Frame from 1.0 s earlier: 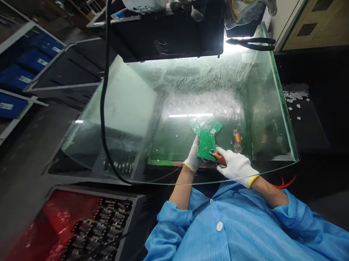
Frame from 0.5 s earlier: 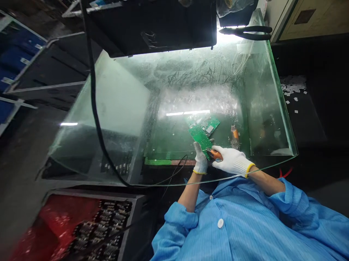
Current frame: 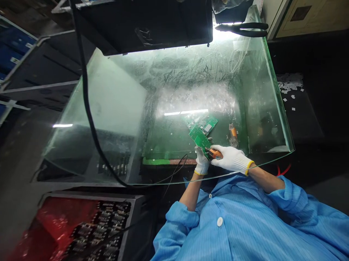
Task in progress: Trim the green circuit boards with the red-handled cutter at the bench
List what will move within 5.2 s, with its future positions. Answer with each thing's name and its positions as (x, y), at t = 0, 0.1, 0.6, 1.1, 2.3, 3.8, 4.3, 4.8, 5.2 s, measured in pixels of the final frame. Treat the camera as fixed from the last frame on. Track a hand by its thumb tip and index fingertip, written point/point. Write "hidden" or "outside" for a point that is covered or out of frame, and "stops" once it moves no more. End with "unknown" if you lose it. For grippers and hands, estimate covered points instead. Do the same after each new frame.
green circuit board: (201, 141) (200, 141) (203, 142) (203, 143) (203, 140) (204, 142) (203, 143) (202, 145) (192, 144)
left hand: (191, 145)/(208, 138) (190, 145)/(208, 138) (193, 136)/(209, 137) (200, 133)/(212, 135) (194, 142)/(209, 139) (195, 139)/(212, 141) unknown
right hand: (212, 162)/(211, 148) (213, 160)/(213, 146) (213, 160)/(212, 145) (212, 157)/(208, 141) (212, 158)/(211, 144) (212, 162)/(213, 146) (211, 162)/(212, 146) (213, 156)/(216, 142) (213, 166)/(214, 148)

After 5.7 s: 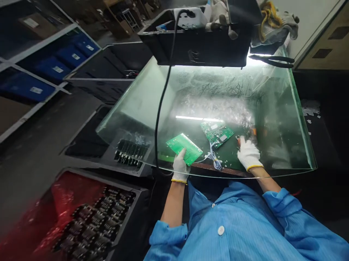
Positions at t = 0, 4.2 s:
red-handled cutter: (242, 143) (228, 156)
green circuit board: (184, 148) (191, 143)
right hand: (238, 152)/(242, 138) (225, 164)/(225, 150)

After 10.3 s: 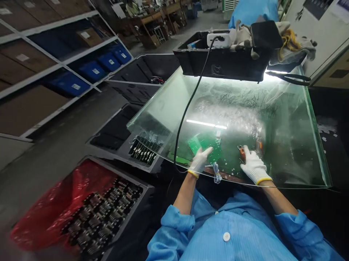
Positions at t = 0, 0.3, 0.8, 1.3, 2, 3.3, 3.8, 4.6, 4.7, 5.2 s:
red-handled cutter: (243, 154) (249, 160) (249, 160) (238, 161) (235, 167) (231, 170) (233, 169) (236, 170) (237, 169) (233, 169)
green circuit board: (214, 138) (214, 138) (218, 141) (218, 148) hidden (228, 156) (224, 156) (224, 155) (224, 155) (230, 162)
right hand: (243, 164)/(246, 147) (219, 143)/(227, 138) (220, 142)/(220, 139) (229, 159)/(230, 149) (234, 174)/(233, 158) (230, 175)/(229, 161) (231, 175)/(233, 164) (232, 174)/(233, 166) (232, 174)/(233, 165) (232, 175)/(232, 161)

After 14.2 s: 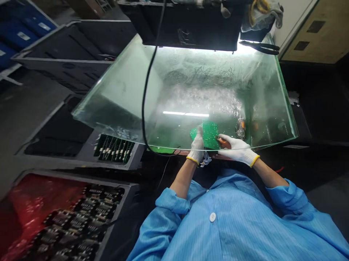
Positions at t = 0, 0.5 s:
red-handled cutter: (224, 143) (231, 132)
green circuit board: (210, 135) (199, 131)
left hand: (201, 127)/(206, 125) (196, 136)/(192, 133)
right hand: (219, 150)/(221, 134) (201, 129)/(204, 124)

